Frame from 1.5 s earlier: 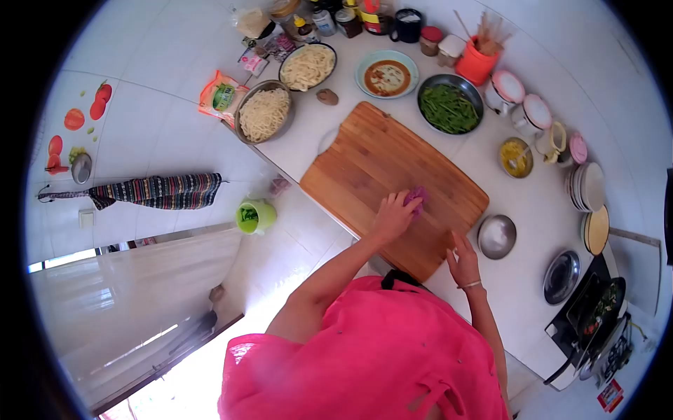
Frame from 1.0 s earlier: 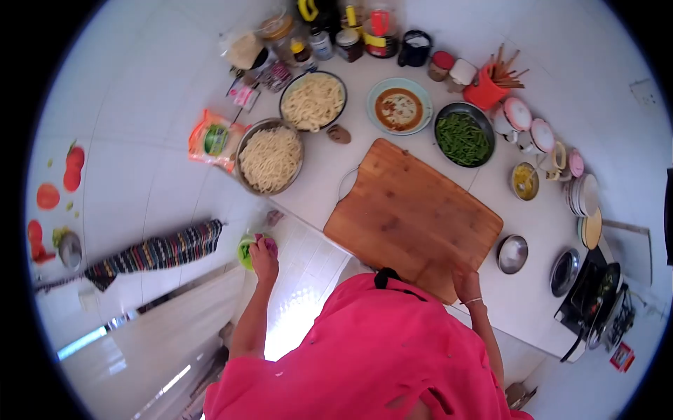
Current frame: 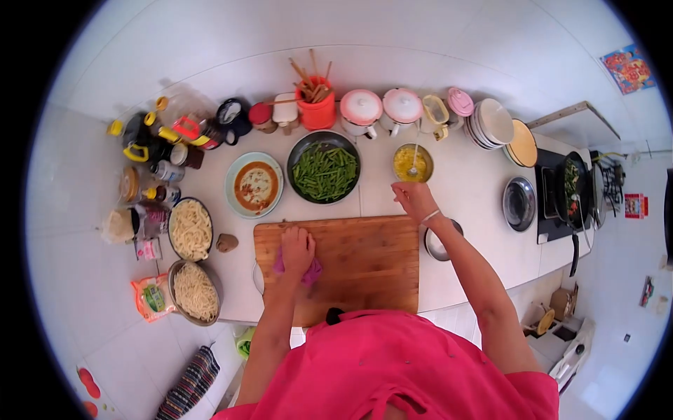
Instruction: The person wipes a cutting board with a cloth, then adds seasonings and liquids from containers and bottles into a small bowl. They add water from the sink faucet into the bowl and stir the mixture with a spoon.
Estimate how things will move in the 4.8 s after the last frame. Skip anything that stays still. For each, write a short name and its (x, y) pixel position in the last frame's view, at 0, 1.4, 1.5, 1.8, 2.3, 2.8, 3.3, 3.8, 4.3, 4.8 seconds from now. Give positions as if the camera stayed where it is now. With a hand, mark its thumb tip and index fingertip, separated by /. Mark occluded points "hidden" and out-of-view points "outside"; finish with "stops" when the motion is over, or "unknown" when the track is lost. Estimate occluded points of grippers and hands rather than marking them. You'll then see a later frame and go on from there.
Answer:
yellow seasoning container: (434, 113) (435, 111) (434, 110) (433, 111) (460, 152) (464, 168) (465, 164) (476, 171) (479, 195) (463, 228)
small plastic seasoning spoon: hidden hidden hidden hidden (458, 151) (462, 159) (465, 166) (491, 171) (476, 195) (456, 228)
left hand: (311, 236)/(306, 237) (312, 234)/(307, 235) (312, 234)/(307, 235) (311, 235)/(306, 235) (313, 235)/(308, 237) (408, 223)/(406, 213) (463, 191)/(454, 189) (454, 193)/(453, 196) (451, 219)/(448, 218) (434, 248)/(430, 251)
right hand: (396, 190)/(394, 189) (443, 116)/(448, 118) (444, 118)/(452, 123) (433, 129)/(435, 137) (456, 173)/(453, 180) (475, 162)/(476, 153) (472, 172)/(472, 173) (505, 183)/(505, 176) (490, 214)/(491, 204) (483, 236)/(476, 234)

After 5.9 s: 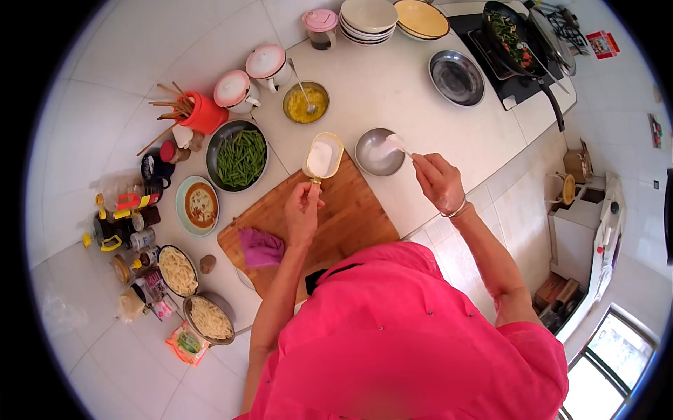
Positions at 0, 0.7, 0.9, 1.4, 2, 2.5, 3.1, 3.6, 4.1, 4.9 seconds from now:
yellow seasoning container: (323, 156) (324, 152) (335, 150) (342, 146) (330, 146) (331, 138) (333, 86) (304, 40) (292, 37) (296, 41)
small plastic seasoning spoon: (397, 145) (389, 146) (358, 143) (342, 154) (392, 141) (400, 142) (341, 89) hidden hidden hidden
sauce jug with pink lid: (321, 27) (321, 27) (321, 27) (321, 27) (321, 27) (321, 27) (321, 27) (321, 27) (322, 30) (390, 88)
left hand: (315, 186)/(319, 190) (317, 182)/(320, 186) (325, 181)/(329, 184) (331, 179)/(333, 183) (321, 177)/(324, 180) (322, 168)/(325, 174) (328, 116)/(332, 123) (314, 61)/(320, 65) (303, 54)/(309, 56) (317, 60)/(317, 62)
right hand: (419, 165)/(417, 157) (415, 165)/(410, 154) (389, 152)/(386, 144) (365, 154)/(360, 149) (419, 148)/(416, 141) (426, 148)/(424, 141) (360, 87)/(357, 80) (346, 47)/(349, 44) (326, 43)/(325, 47) (408, 99)/(406, 108)

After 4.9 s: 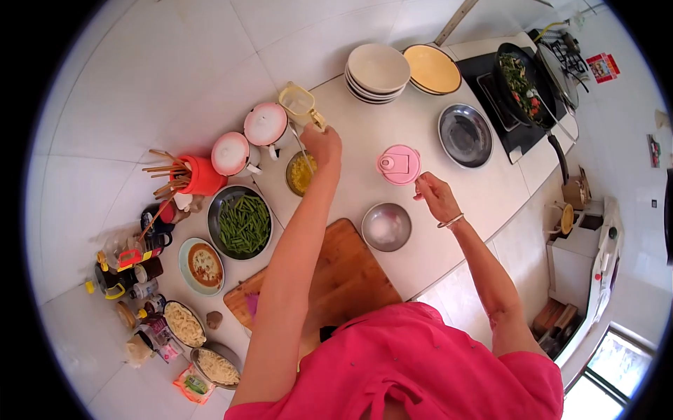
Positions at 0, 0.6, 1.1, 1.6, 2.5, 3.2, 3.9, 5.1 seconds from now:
sauce jug with pink lid: (400, 165) (421, 213) (429, 222) (431, 223) (434, 220) (435, 217) (436, 212) (435, 206)
left hand: (322, 125)/(321, 127) (387, 216)/(385, 215) (395, 234)/(389, 233) (396, 236)/(389, 236) (400, 235)/(393, 235) (402, 232)/(391, 232) (394, 227)/(389, 227) (401, 226)/(386, 224)
right hand: (419, 180)/(415, 187) (436, 226)/(443, 227) (437, 236)/(443, 236) (438, 238)/(445, 237) (443, 233)/(447, 234) (444, 232)/(448, 233) (445, 228)/(448, 228) (443, 221)/(448, 224)

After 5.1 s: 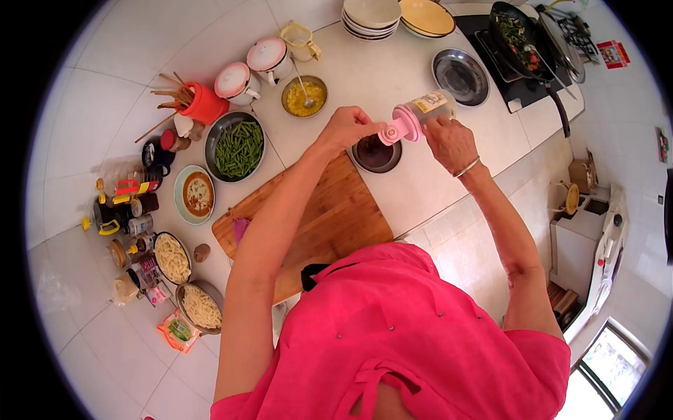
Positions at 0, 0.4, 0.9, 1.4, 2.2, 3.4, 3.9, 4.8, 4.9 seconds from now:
purple cloth: (240, 229) (240, 229) (240, 229) (240, 229) (240, 229) (240, 229) (240, 229) (242, 239) (247, 241)
sauce jug with pink lid: (421, 114) (419, 112) (419, 111) (416, 108) (396, 106) (337, 43) (321, 23) stops
small steel bowl: (376, 150) (376, 150) (376, 150) (376, 150) (376, 150) (365, 154) (312, 183) (298, 198) (298, 198)
left hand: (384, 127)/(370, 128) (383, 132)/(370, 131) (382, 131)/(369, 129) (379, 132)/(368, 129) (381, 112)/(369, 114) (344, 166)/(341, 144) (298, 205)/(286, 186) (254, 252)/(245, 238) (258, 258)/(251, 245)
right hand: (429, 129)/(435, 132) (429, 130)/(433, 132) (429, 128)/(431, 129) (422, 125)/(427, 124) (419, 114)/(424, 123) (350, 50)/(348, 59) (330, 36)/(329, 40) (306, 210)/(298, 204) (289, 246)/(283, 237)

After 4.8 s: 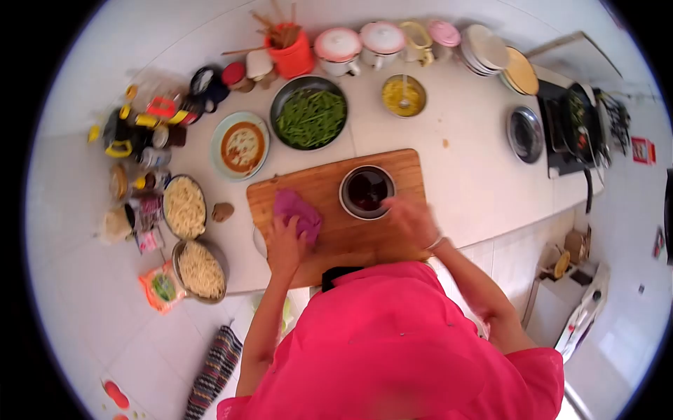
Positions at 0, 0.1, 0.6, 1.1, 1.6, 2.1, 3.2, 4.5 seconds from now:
purple cloth: (297, 215) (295, 218) (458, 202) (444, 97) (456, 132) (449, 141) (453, 141) (455, 139)
left hand: (300, 232)/(295, 215) (296, 238)/(294, 223) (432, 244)/(439, 218) (355, 209)/(358, 196) (156, 137)/(153, 137) (156, 100)/(158, 99) (131, 131)/(131, 132) (131, 129)/(139, 127)
right hand: (394, 211)/(388, 202) (360, 240)/(354, 230) (474, 200)/(471, 198) (431, 118)/(433, 96) (441, 146)/(451, 129) (446, 166)/(459, 148) (438, 165)/(453, 150) (436, 166)/(454, 151)

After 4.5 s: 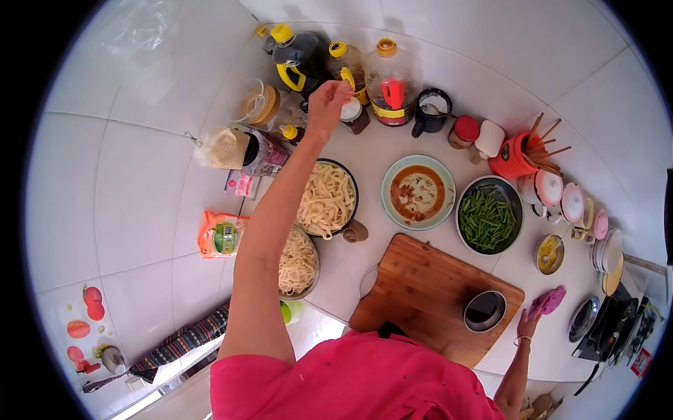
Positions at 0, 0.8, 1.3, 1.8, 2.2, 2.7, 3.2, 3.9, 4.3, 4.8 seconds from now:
small bottle with white label: (315, 114) (315, 114) (315, 114) (320, 117) (313, 112) (492, 290) (500, 346) (506, 336) (511, 335) (513, 335)
black bottle cap: (307, 107) (307, 107) (307, 107) (311, 107) (298, 104) (498, 310) (513, 364) (513, 342) (499, 333) (490, 329)
left hand: (345, 82)/(352, 87) (330, 115)/(335, 116) (299, 116)/(293, 108) (315, 113)/(311, 100) (305, 110)/(297, 96) (495, 322)/(510, 306) (507, 371)/(518, 361) (526, 347)/(504, 341) (514, 339)/(490, 333) (505, 335)/(482, 330)

